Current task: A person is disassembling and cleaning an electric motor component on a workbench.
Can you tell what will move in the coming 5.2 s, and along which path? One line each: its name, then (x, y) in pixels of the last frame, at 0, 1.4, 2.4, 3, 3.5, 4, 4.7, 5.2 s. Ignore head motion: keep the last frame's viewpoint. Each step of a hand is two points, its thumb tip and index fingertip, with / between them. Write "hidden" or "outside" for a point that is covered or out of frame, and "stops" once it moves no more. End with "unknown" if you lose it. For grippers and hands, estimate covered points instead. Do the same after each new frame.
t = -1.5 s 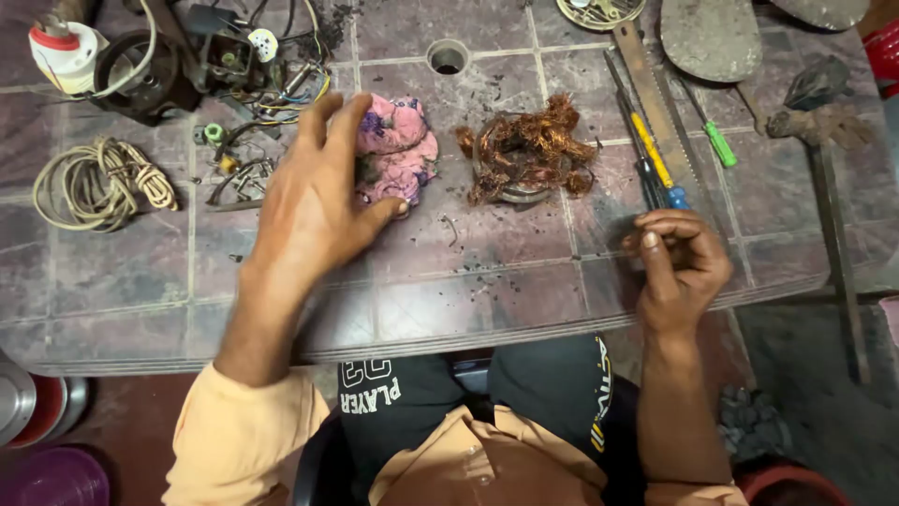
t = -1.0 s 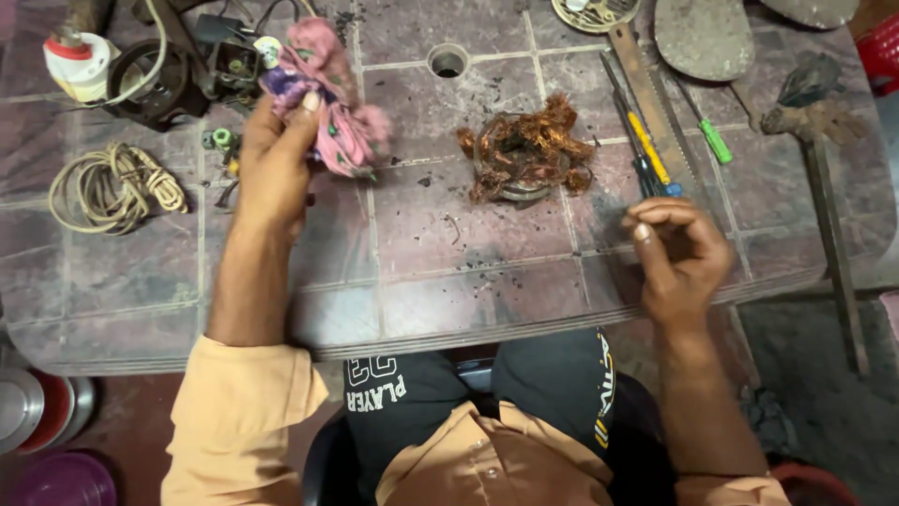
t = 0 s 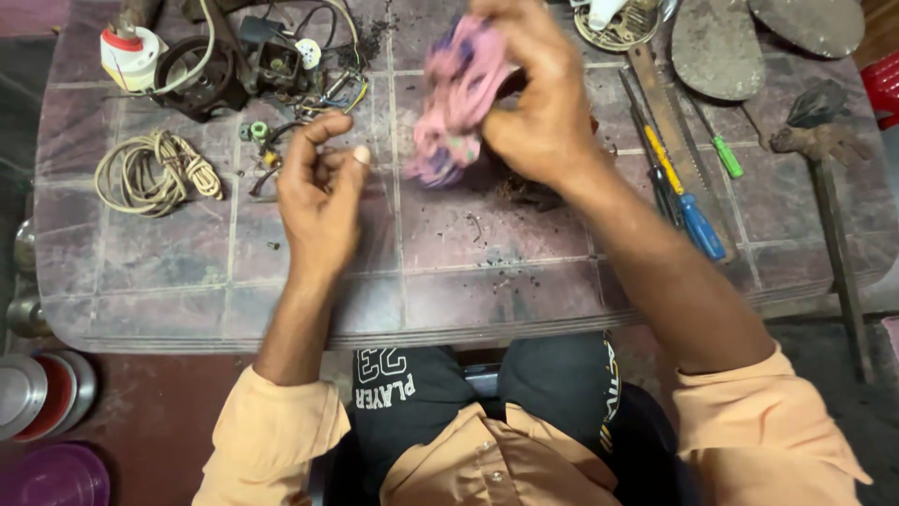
pink and purple cloth rag: (458, 98) (680, 240) (655, 227) (610, 164) (526, 163) (526, 144) (469, 132) (489, 83)
motor stator with tangled copper windings: (531, 186) (531, 186) (565, 136) (451, 64) (417, 57) (428, 55) (405, 51) (406, 44)
left hand: (361, 158)/(343, 125) (507, 239)/(476, 149) (582, 171)/(563, 87) (455, 82)/(421, 37) (411, 67)/(386, 37) (420, 71)/(386, 37) (396, 58)/(363, 30) (391, 56)/(357, 30)
right hand: (445, 98)/(463, 43) (691, 238)/(701, 211) (660, 247)/(664, 215) (628, 179)/(632, 140) (539, 181)/(540, 145) (555, 151)/(537, 128) (480, 125)/(467, 113) (492, 85)/(494, 69)

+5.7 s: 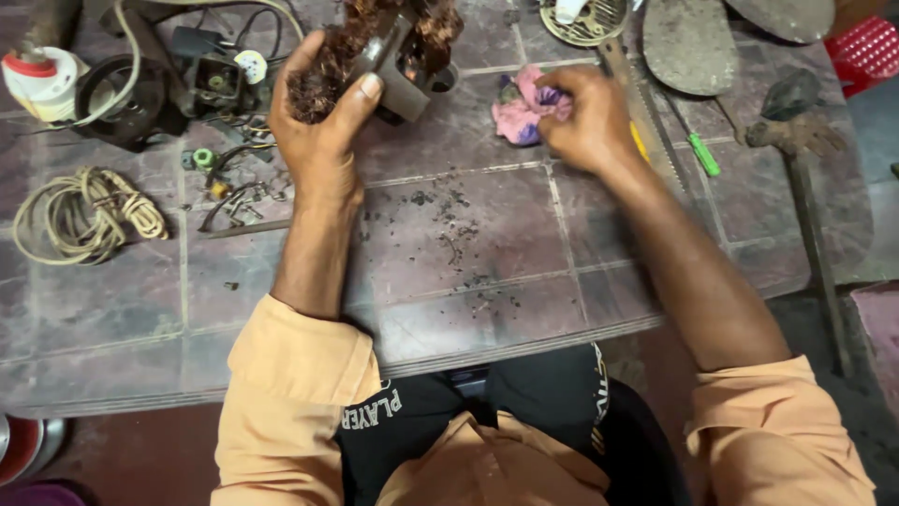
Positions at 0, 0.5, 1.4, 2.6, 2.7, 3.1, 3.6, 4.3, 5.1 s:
pink and purple cloth rag: (528, 107) (588, 194) (411, 207) (536, 308) (520, 307) (344, 174) (369, 95) (511, 288) (299, 64)
motor stator with tangled copper windings: (379, 60) (515, 103) (488, 153) stops
left hand: (367, 85)/(320, 37) (514, 140)/(468, 67) (274, 252)/(226, 224) (281, 256)/(228, 239) (280, 257)/(227, 240) (275, 260)/(224, 243) (277, 262)/(228, 245) stops
right hand: (543, 118)/(536, 86) (608, 207)/(609, 176) (429, 223)/(424, 198) (557, 348)/(535, 298) (533, 335)/(513, 302) (344, 178)/(334, 139) (386, 67)/(368, 37) (534, 330)/(510, 305) (303, 70)/(306, 53)

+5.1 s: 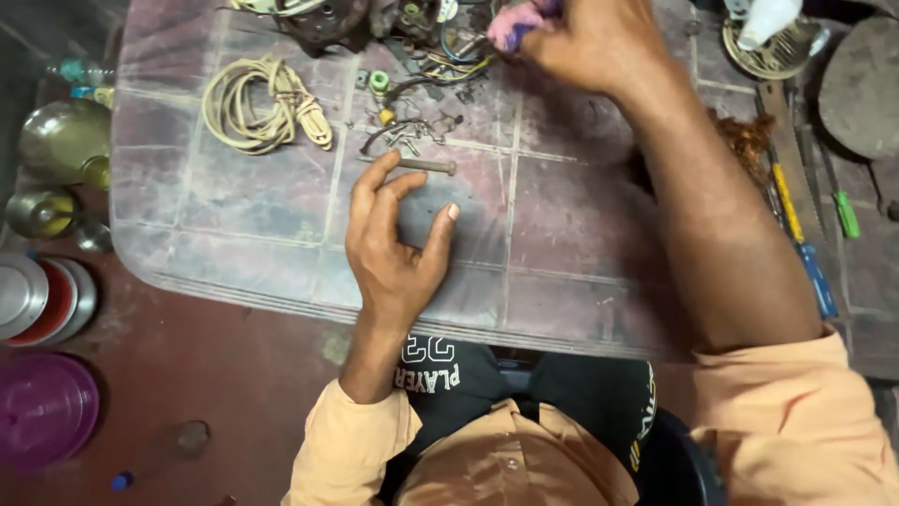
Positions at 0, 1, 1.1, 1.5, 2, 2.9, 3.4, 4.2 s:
pink and purple cloth rag: (517, 25) (537, 81) (561, 102) (560, 119) (570, 153) (597, 239) (555, 173) (626, 28)
right hand: (522, 32)/(527, 17) (555, 72)/(563, 47) (597, 107)/(581, 71) (586, 132)/(559, 99) unknown

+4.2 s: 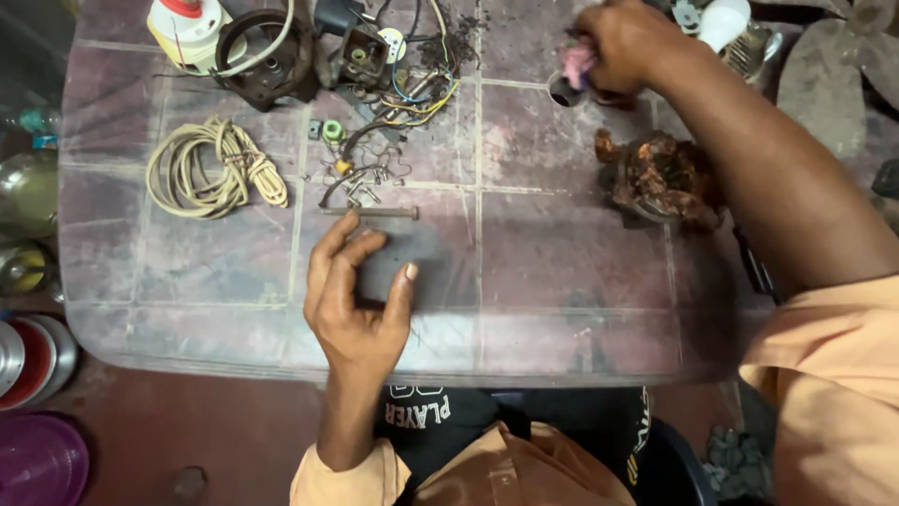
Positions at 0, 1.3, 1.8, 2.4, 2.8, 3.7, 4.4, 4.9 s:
pink and purple cloth rag: (580, 63) (584, 79) (657, 330) (756, 315) (753, 333) (725, 325) (718, 316) (691, 242)
motor stator with tangled copper windings: (660, 179) (660, 179) (660, 179) (673, 199) (688, 207) (565, 215) stops
left hand: (407, 266)/(377, 241) (414, 270)/(388, 246) (411, 269)/(386, 251) (636, 271)/(635, 150) (690, 269)/(688, 162) (554, 299)/(561, 145) (568, 229)/(536, 139) (559, 214)/(525, 138)
right hand: (594, 66)/(584, 32) (574, 104)/(562, 53) (660, 364)/(642, 338) (712, 322)/(730, 310) (715, 345)/(730, 321) (690, 340)/(708, 283) (702, 348)/(714, 307) (676, 265)/(666, 229)

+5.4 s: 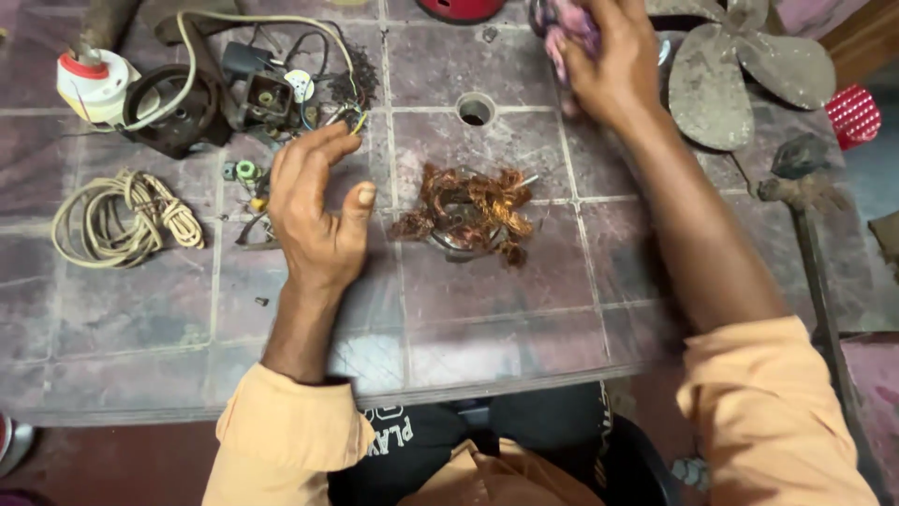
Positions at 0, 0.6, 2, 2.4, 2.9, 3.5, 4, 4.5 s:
pink and purple cloth rag: (565, 39) (565, 103) (604, 141) stops
motor stator with tangled copper windings: (468, 212) (468, 212) (468, 212) (468, 212) (468, 212) (468, 212) (503, 223) (522, 219)
left hand: (373, 183)/(348, 142) (362, 161)/(345, 141) (331, 39)/(291, 47) (323, 40)/(288, 49) (269, 41)/(207, 35) (193, 82)/(199, 101) (507, 274)/(484, 220) (514, 257)/(496, 237)
right hand: (569, 56)/(572, 12) (565, 120)/(569, 95) (405, 415)/(409, 409) (401, 431)/(406, 419) outside outside/(450, 465) (539, 248)/(560, 210) (546, 222)/(561, 200)

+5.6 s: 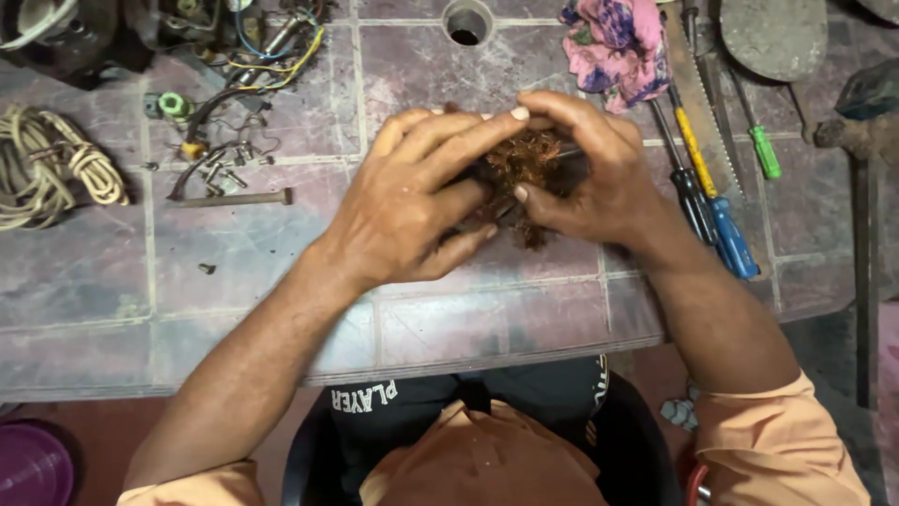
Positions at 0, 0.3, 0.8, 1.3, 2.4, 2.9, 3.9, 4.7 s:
motor stator with tangled copper windings: (514, 173) (516, 182) (531, 184) (525, 189) (509, 192) (508, 197) (506, 184) (493, 185)
left hand: (489, 233)/(471, 205) (477, 242)/(475, 216) (526, 251)/(498, 190) (508, 228)/(498, 207) (496, 252)/(468, 251) (502, 166)/(509, 118) (502, 140)/(522, 116) (507, 144)/(518, 114)
right hand: (518, 183)/(528, 99) (536, 175)/(538, 97) (530, 215)/(521, 132) (526, 202)/(533, 153) (550, 178)/(534, 129) (552, 180)/(554, 126) (530, 195)/(545, 147) (536, 190)/(556, 141)

